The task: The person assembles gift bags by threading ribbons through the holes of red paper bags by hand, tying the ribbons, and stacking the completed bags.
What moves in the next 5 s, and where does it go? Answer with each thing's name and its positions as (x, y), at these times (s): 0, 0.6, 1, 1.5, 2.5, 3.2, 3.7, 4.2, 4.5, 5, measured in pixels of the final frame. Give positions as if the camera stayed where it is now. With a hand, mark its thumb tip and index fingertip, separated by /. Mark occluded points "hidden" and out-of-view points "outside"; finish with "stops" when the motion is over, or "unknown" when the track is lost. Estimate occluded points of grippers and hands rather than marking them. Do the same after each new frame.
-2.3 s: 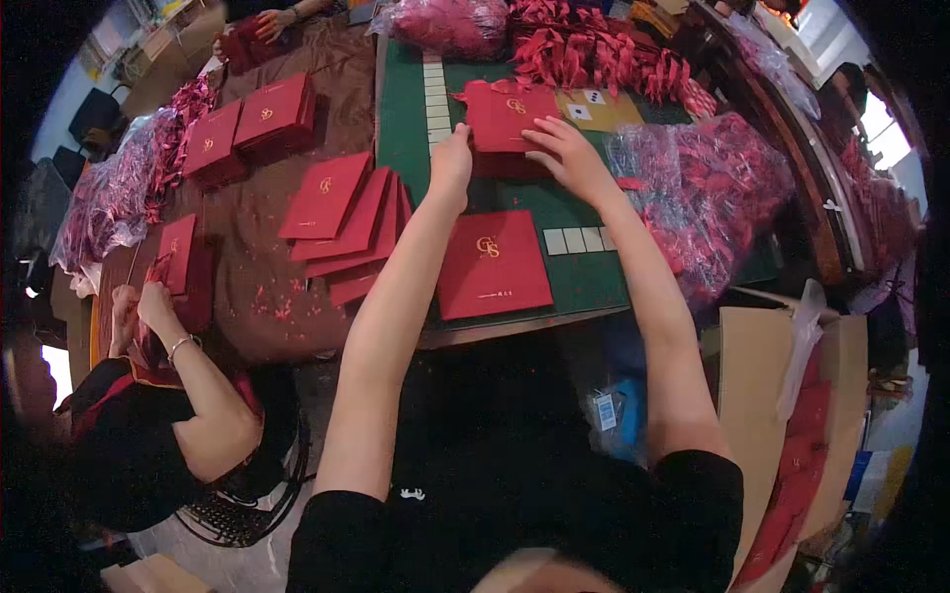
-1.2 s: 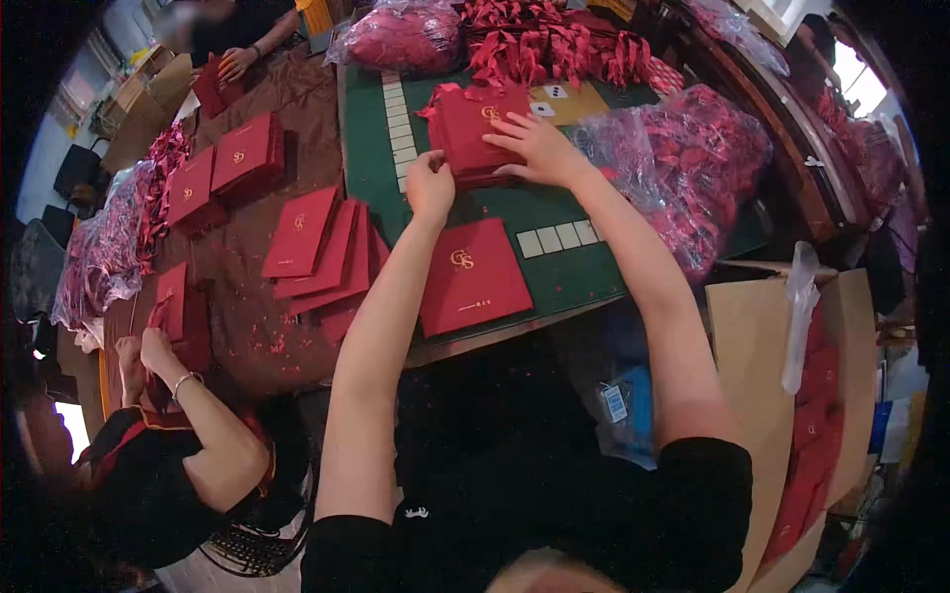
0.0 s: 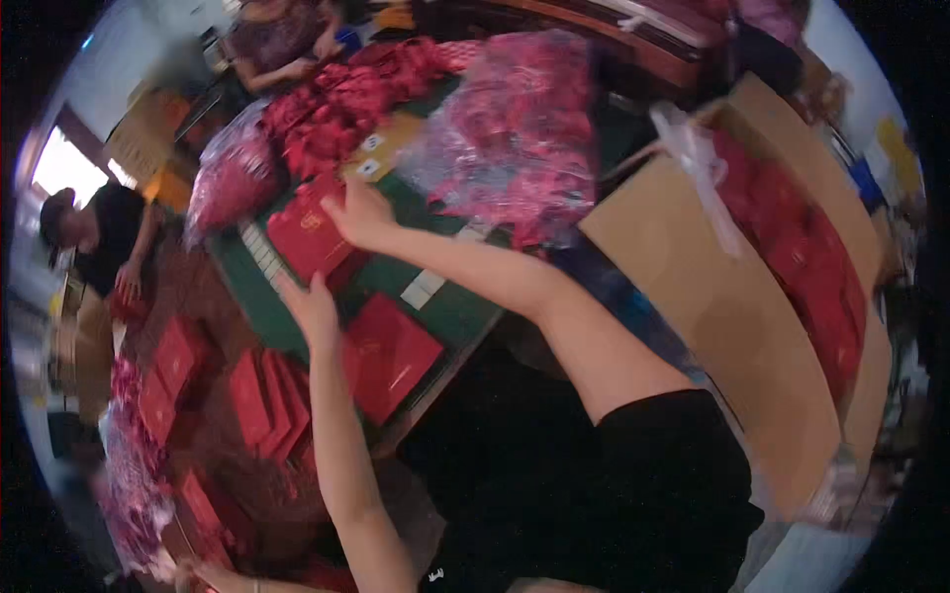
red paper gift bag: (386, 354) (393, 367) (405, 371) (407, 368) (398, 376) (411, 380) (408, 379) (405, 373) stops
red satin ribbon: hidden hidden hidden hidden hidden hidden hidden (391, 134) (447, 210) (384, 380)
pile of red ribbons in plastic bag: (512, 133) (512, 133) (510, 133) (516, 131) (485, 149) (491, 167) (491, 158) (501, 161) stops
left hand: (314, 276)/(282, 268) (398, 334)/(351, 307) (398, 334)/(362, 320) (398, 331)/(357, 319) (375, 356)/(352, 347) (360, 364)/(358, 356) (356, 368)/(355, 365) (352, 377)/(350, 372) stops
right hand: (326, 202)/(348, 176) (373, 185)/(378, 156) (480, 196)/(482, 188) (475, 143)/(473, 112) (412, 221)/(407, 189) (405, 208)/(400, 194) (441, 189)/(442, 186) (401, 91)/(387, 97) (546, 175)/(519, 168) (365, 355)/(360, 357)

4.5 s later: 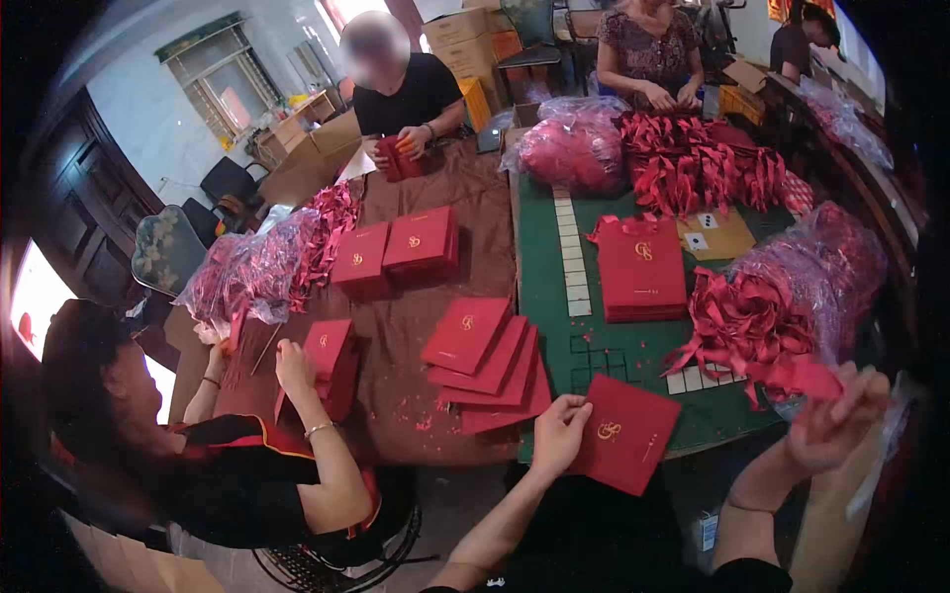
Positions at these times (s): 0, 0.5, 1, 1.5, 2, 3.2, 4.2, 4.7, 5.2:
red paper gift bag: (622, 433) (621, 425) (624, 419) (623, 418) (624, 417) (657, 406) (675, 432) stops
red satin ribbon: (809, 380) (631, 434) (622, 443) (615, 456) (610, 458) hidden (659, 422) (611, 420) (604, 424)
left hand: (588, 405)/(584, 403) (588, 398)/(583, 397) (595, 403)/(591, 388) (594, 403)/(594, 384) (592, 401)/(592, 385) (619, 398)/(620, 376) (613, 445)/(628, 418) (564, 436)/(572, 413) (639, 461)/(650, 422)
right hand: (863, 410)/(859, 395) (636, 406)/(629, 402) (628, 392)/(621, 390) (607, 404)/(615, 402) (606, 405)/(614, 405) (633, 383)/(645, 386) (653, 423)/(656, 419) stops

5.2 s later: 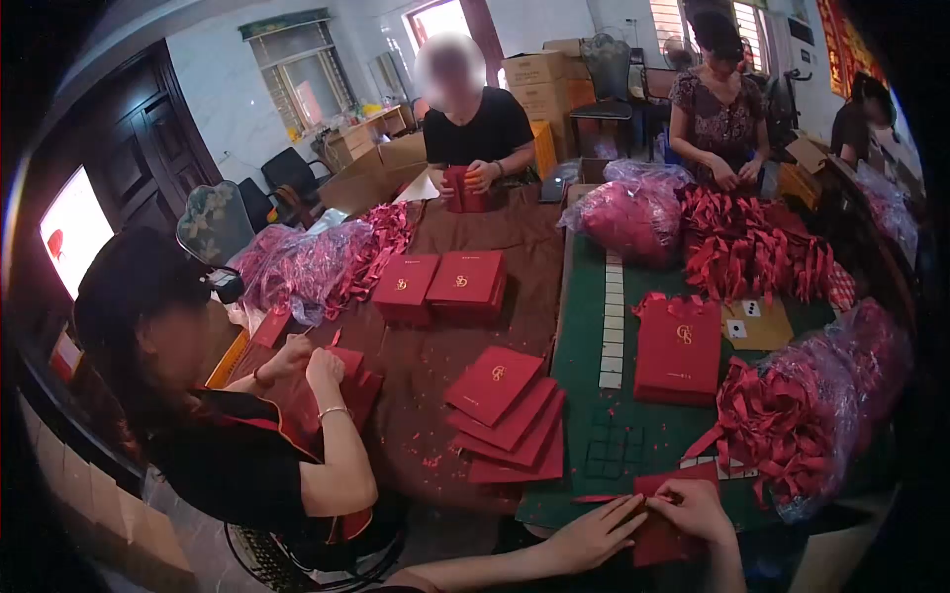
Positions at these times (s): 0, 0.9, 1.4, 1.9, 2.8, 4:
red paper gift bag: (674, 517) (658, 502) (661, 500) (661, 499) (655, 469) (655, 470)
red satin ribbon: (609, 500) (610, 481) (614, 479) (616, 481) (639, 463) (648, 461)
left hand: (633, 542)/(654, 507) (618, 507)/(622, 487) (621, 511)/(622, 485) (621, 509)/(621, 495) (615, 467)/(619, 462) (608, 485)/(615, 476)
right hand: (650, 506)/(657, 500) (639, 494)/(641, 477) (640, 485)/(641, 473) (632, 487)/(641, 472) (663, 479)/(645, 490) (643, 482)/(646, 477)

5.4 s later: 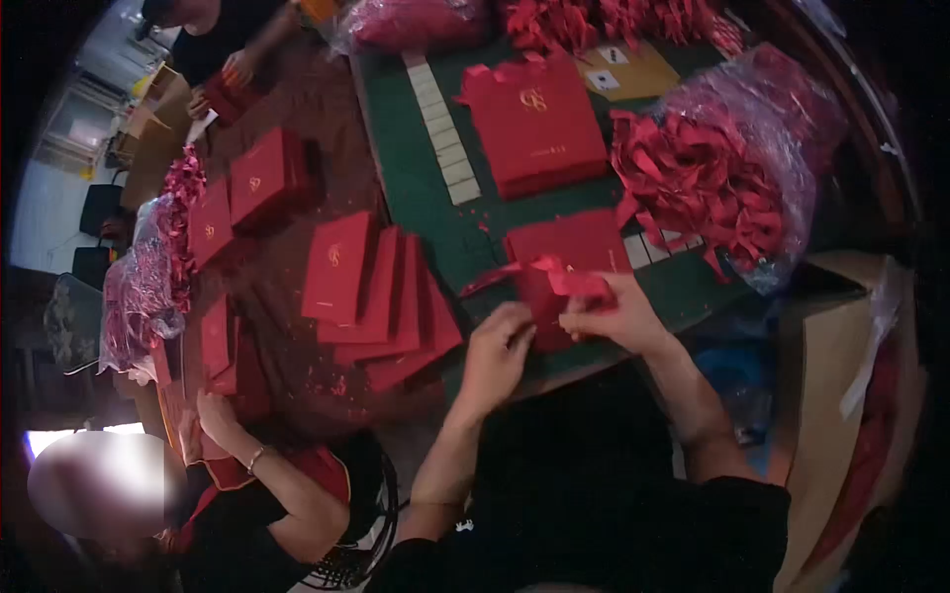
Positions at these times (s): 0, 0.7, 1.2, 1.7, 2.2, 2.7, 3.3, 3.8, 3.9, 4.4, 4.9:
red paper gift bag: (572, 276) (575, 286) (579, 286) (577, 283) (577, 294) (586, 333) (626, 346) (606, 354) (602, 345) (584, 332) (584, 331)
red satin ribbon: (557, 274) (547, 258) (541, 267) (540, 257) (547, 266) (545, 295) (577, 342) (468, 313) stops
left hand: (529, 329)/(531, 314) (530, 330)/(533, 314) (533, 329)/(538, 313) (529, 332)/(534, 313) (541, 351)/(549, 332) (558, 388)/(565, 375) (509, 470)/(502, 461) (490, 440)/(443, 357) (522, 399)/(506, 342) (521, 340)/(516, 307) (525, 335)/(518, 310)
right hand: (565, 322)/(570, 314) (572, 316)/(574, 312) (552, 322)/(559, 316) (553, 328)/(561, 327) (560, 346)/(569, 342) (619, 355)/(600, 332) (670, 347)/(654, 325) (571, 300)/(577, 270) (614, 248)/(618, 231) (681, 199)/(684, 198) (756, 153)/(740, 153)

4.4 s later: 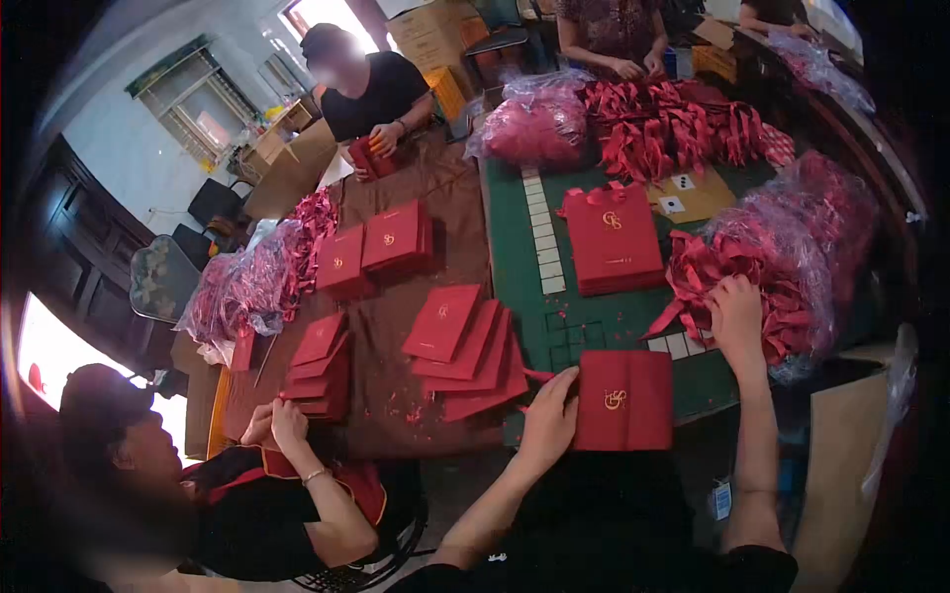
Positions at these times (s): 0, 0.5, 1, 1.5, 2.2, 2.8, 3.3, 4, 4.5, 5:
red paper gift bag: (623, 400) (624, 400) (625, 400) (624, 400) (624, 400) (625, 402) (638, 406) stops
red satin ribbon: hidden (745, 281) (651, 385) (685, 361) (681, 367) (687, 362) (698, 356) (575, 384) (609, 379) (627, 376)
left hand: (574, 399)/(575, 372) (578, 396)/(576, 375) (579, 394)/(581, 377) (577, 390)/(581, 374) (577, 388)/(582, 372) (570, 389)/(580, 370) (589, 386)/(593, 378) (542, 389)/(545, 379) (609, 430)/(603, 388) (610, 425)/(588, 384)
right hand: (712, 300)/(716, 300) (753, 250)/(740, 252) (629, 358)/(619, 349) (608, 381)/(609, 376) (604, 375)/(609, 369) (608, 375)/(609, 370) (609, 379)/(614, 375) (615, 391)/(616, 380) (608, 390)/(612, 382) (616, 389)/(615, 371)

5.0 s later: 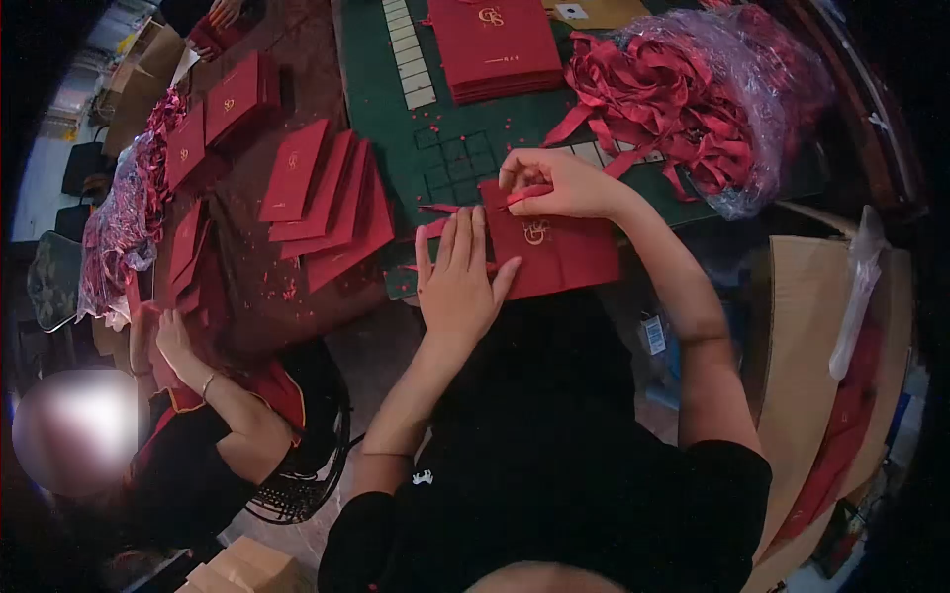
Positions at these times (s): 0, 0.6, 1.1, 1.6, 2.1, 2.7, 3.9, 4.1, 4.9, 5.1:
red paper gift bag: (549, 234) (547, 234) (544, 214) (543, 213) (544, 213) (549, 211) (478, 226) (485, 235) (496, 29) (492, 31)
red paper gift bag: (292, 172) (292, 172) (292, 172) (292, 172) (292, 172) (292, 172) (292, 172) (292, 172) (302, 177) (323, 191)
red satin ribbon: (527, 194) (515, 200) (543, 263) (551, 200) (549, 202) (529, 206) (486, 213) (487, 229) outside outside
left hand: (514, 258)/(476, 209) (510, 260)/(488, 207) (510, 245)/(481, 196) (491, 263)/(492, 240) (497, 263)/(496, 243) (505, 267)/(507, 249) (463, 292)/(453, 280) (408, 308)/(409, 303) (367, 235)/(324, 200) (375, 242)/(344, 203)
right hand: (515, 211)/(509, 189) (511, 208)/(509, 192) (600, 351)/(594, 343) (535, 241)/(528, 237) (526, 250)/(526, 243) (523, 257)/(525, 249) (524, 305)/(496, 255) (545, 267)/(516, 249) (521, 6)/outside (519, 10)/outside

